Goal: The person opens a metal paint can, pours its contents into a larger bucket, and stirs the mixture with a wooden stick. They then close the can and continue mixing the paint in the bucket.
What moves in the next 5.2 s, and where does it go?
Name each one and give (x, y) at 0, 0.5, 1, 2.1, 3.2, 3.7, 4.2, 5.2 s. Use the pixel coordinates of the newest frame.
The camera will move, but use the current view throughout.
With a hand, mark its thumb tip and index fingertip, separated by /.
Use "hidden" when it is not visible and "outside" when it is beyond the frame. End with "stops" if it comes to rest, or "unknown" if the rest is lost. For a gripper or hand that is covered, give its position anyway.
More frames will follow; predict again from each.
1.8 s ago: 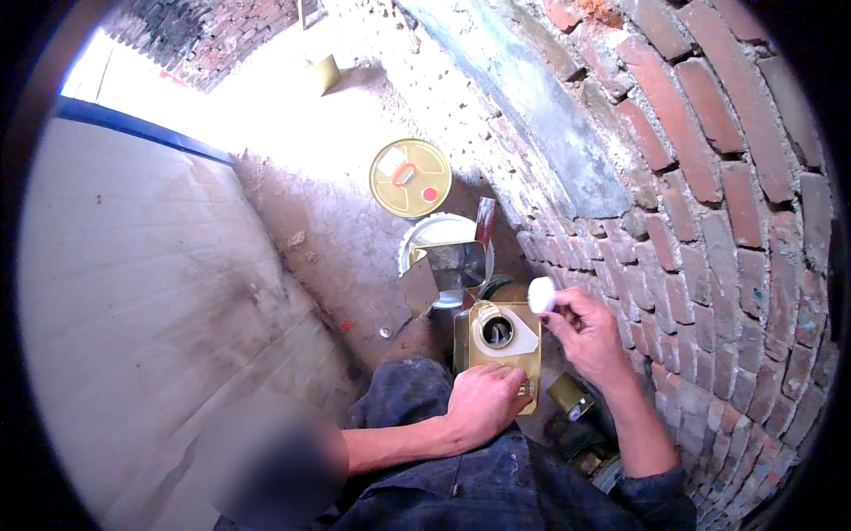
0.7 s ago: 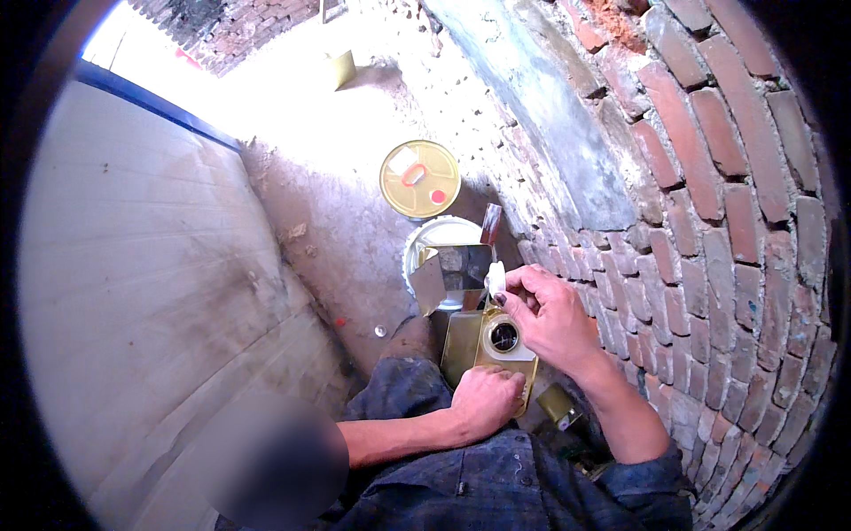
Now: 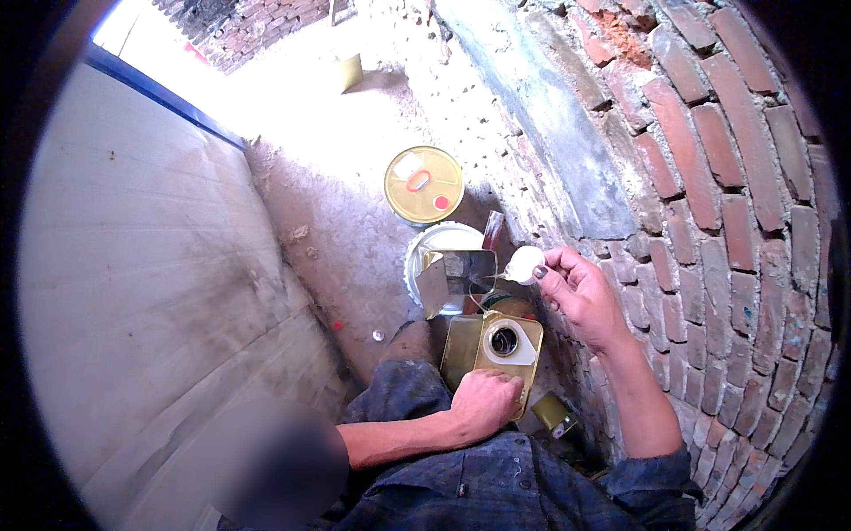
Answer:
gold rectangular can with spout: (485, 352) (488, 349) (492, 350) (485, 350) (489, 355) (494, 366) (490, 373) (493, 382)
small white plastic cap: (525, 265) (516, 276) (503, 288) (509, 303) (507, 346) (511, 364) (510, 373) (518, 390)
left hand: (519, 406)/(510, 392) (518, 401)/(509, 390) (519, 400)/(512, 396) (512, 401)/(506, 390) (509, 406)/(505, 394) (506, 424)/(502, 409) (504, 427)/(501, 417) (495, 431)/(493, 427)
right hand: (538, 273)/(534, 271) (538, 275)/(528, 274) (521, 283)/(517, 288) (524, 300)/(513, 297) (536, 358)/(548, 333) (512, 372)/(551, 357) (508, 380)/(536, 373) (512, 397)/(516, 392)

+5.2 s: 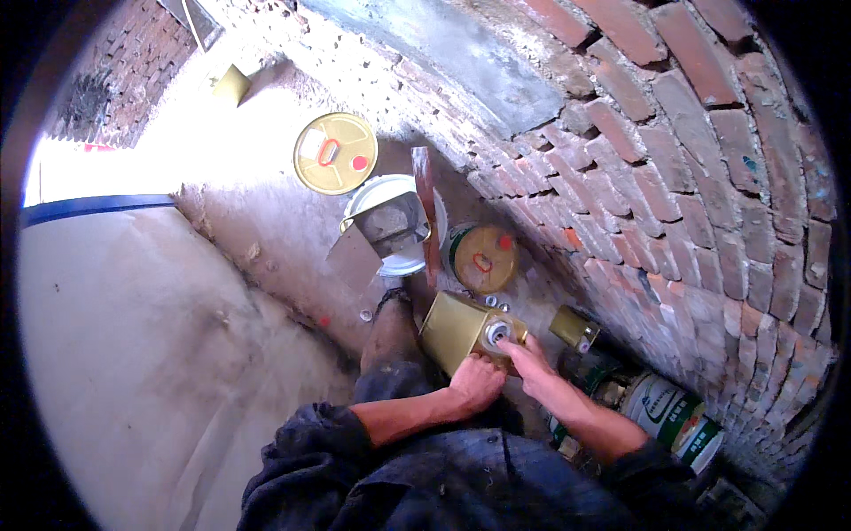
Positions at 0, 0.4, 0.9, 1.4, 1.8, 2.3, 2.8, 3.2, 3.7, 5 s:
gold rectangular can with spout: (468, 333) (504, 317) (508, 267) (512, 269) (512, 268) (500, 277) (508, 274) stops
small white plastic cap: (499, 333) (527, 315) (513, 263) (514, 261) (513, 258) (504, 261) (519, 259) stops
cut-open tin with flap: (386, 230) (386, 230) (386, 230) (386, 230) (386, 230) (386, 230) (386, 230) (386, 230) (386, 230) (381, 209)
left hand: (495, 383)/(493, 379) (513, 354)/(515, 347) (511, 303)/(511, 295) (507, 273)/(491, 261) (505, 265)/(491, 261) (498, 278)/(481, 266) (401, 357)/(382, 344) (342, 319)/(339, 313) (273, 270)/(271, 274) (331, 225)/(345, 229)
right hand: (500, 340)/(505, 332) (522, 319)/(525, 316) (511, 273)/(522, 269) (510, 271)/(514, 270) (509, 269)/(510, 267) (510, 263)/(513, 259) (510, 372)/(508, 365) (503, 379)/(501, 384) (417, 347)/(418, 342) (352, 262)/(348, 262)

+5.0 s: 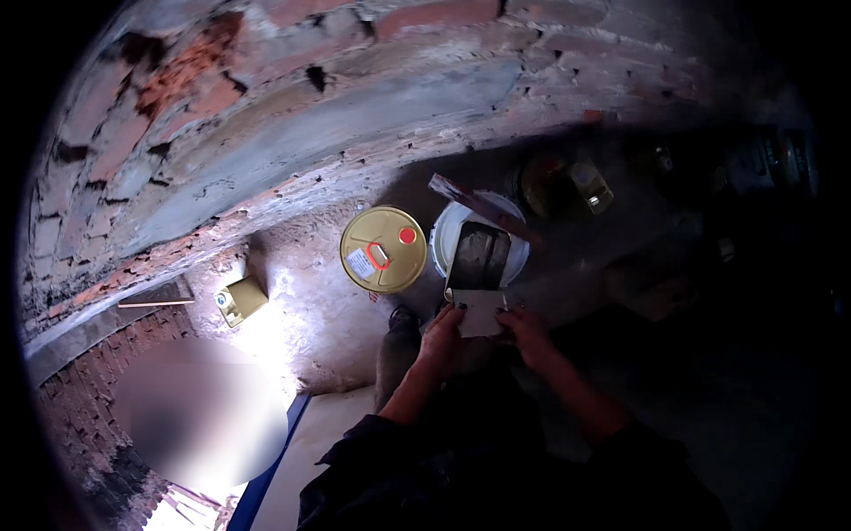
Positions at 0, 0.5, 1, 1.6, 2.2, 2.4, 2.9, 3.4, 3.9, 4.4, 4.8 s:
cut-open tin with flap: (479, 263) (441, 285) (383, 348) (404, 336) (407, 347) (406, 344) (410, 341) (412, 337) (399, 355) (380, 366) (407, 352)
wooden stirring stick: (485, 210) (485, 210) (480, 206) (515, 233) (527, 215) (532, 219) (533, 219) (547, 181) (475, 228) (437, 234) (461, 246)
white round bucket lid: (480, 239) (480, 239) (480, 239) (480, 239) (476, 243) (475, 243) (482, 244) (490, 217) (414, 275) (389, 264) (388, 259)
left hand: (465, 313)/(473, 302) (412, 353)/(420, 336) (381, 412)/(381, 394) (395, 406)/(396, 389) (395, 407)/(396, 393) (398, 403)/(398, 390) (401, 397)/(402, 385) (409, 390)/(409, 378) (398, 400)/(399, 386) (383, 414)/(385, 403) (399, 409)/(400, 402)
right hand: (500, 314)/(495, 314) (530, 290)/(532, 278) (521, 246)/(526, 227) (515, 290)/(527, 283) (508, 278)/(520, 278) (512, 275)/(524, 274) (520, 278)/(533, 274) (528, 237)/(535, 232) (462, 277)/(470, 278) (441, 289)/(449, 281) (492, 305)/(504, 289)

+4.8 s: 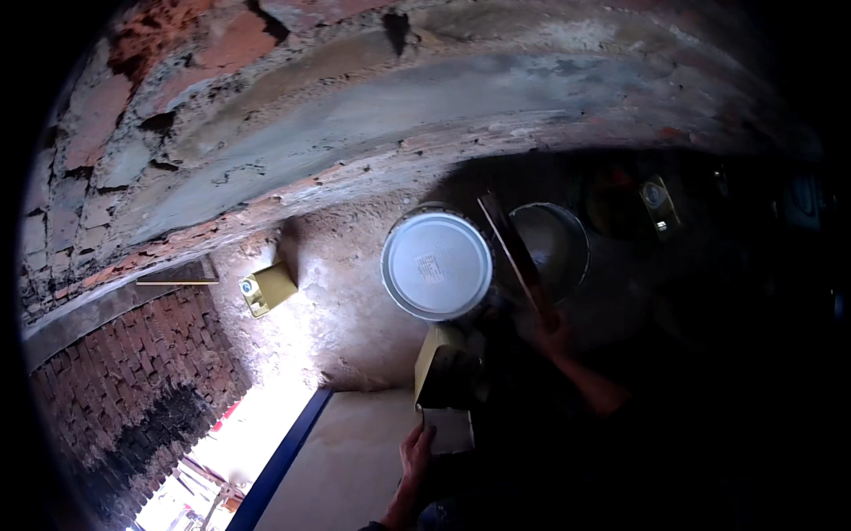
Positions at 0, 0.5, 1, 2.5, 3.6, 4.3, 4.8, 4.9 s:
cut-open tin with flap: (448, 373) (491, 347) (503, 331) (498, 322) (492, 332) stops
wooden stirring stick: (519, 262) (566, 260) (564, 268) (591, 302) (543, 328) (545, 330) (546, 341) (547, 341)
left hand: (430, 432)/(432, 422) (474, 393)/(477, 384) (494, 372)/(496, 364) (490, 354)/(495, 346) (503, 361)/(510, 354) (505, 361)/(507, 351) stops
right hand: (538, 325)/(553, 308) (589, 294)/(585, 278) (576, 283)/(570, 266) (630, 368)/(637, 344) (590, 331)/(578, 318) (583, 334)/(571, 323) (589, 343)/(576, 332) (593, 345)/(580, 333)

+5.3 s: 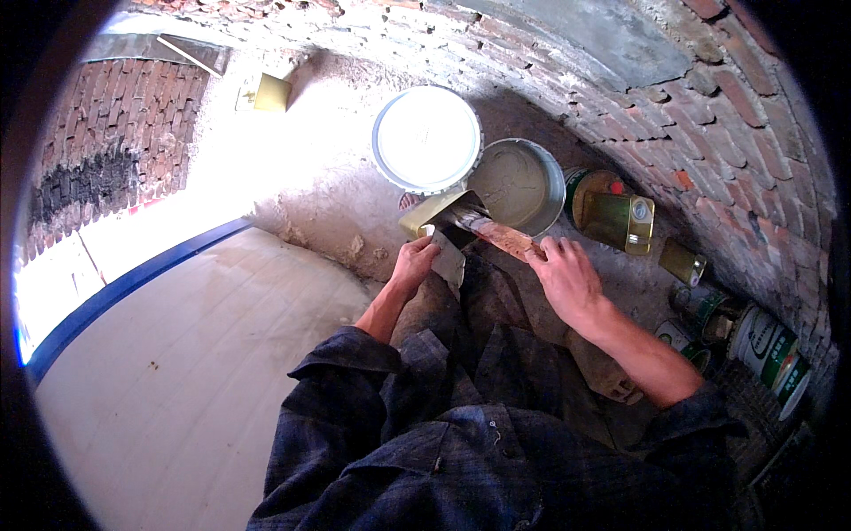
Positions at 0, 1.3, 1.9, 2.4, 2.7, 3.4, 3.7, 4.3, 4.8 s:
wooden stirring stick: (500, 236) (506, 234) (569, 237) (518, 215) (521, 216) (564, 269) (537, 256) (505, 241) (513, 246)
right hand: (546, 267)/(536, 250) (553, 260)/(550, 253) (609, 275)/(606, 267) (522, 223)/(528, 235) (536, 232)/(533, 241) (609, 322)/(613, 310) (591, 298)/(593, 278) (558, 277)/(538, 256) (567, 285)/(548, 264)

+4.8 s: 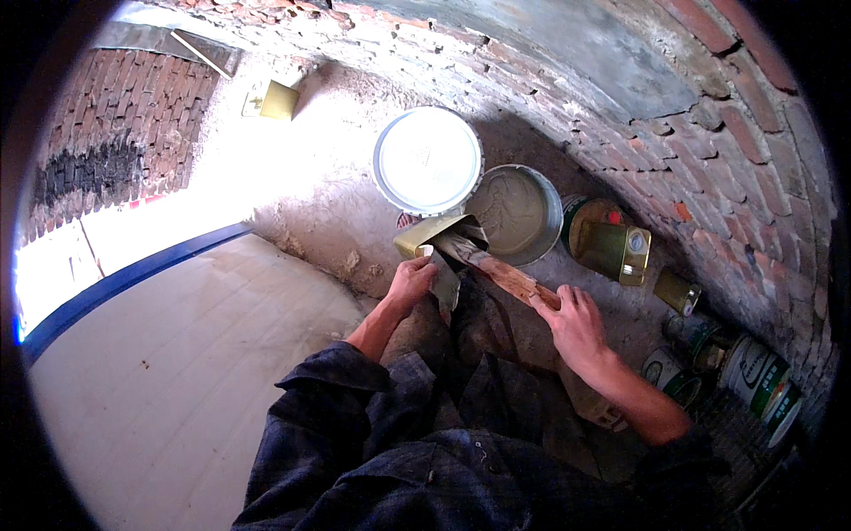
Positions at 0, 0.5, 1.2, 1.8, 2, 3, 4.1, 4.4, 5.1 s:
wooden stirring stick: (505, 276) (514, 282) (511, 279) (507, 277) (521, 287) (517, 238) (515, 292) (496, 268) (495, 272)
right hand: (557, 317)/(539, 296) (566, 324)/(549, 302) (567, 324)/(549, 301) (571, 323)/(555, 300) (583, 326)/(573, 306) (526, 252)/(529, 255) (567, 338)/(570, 321) (548, 305)/(538, 287) (540, 309)/(527, 287)

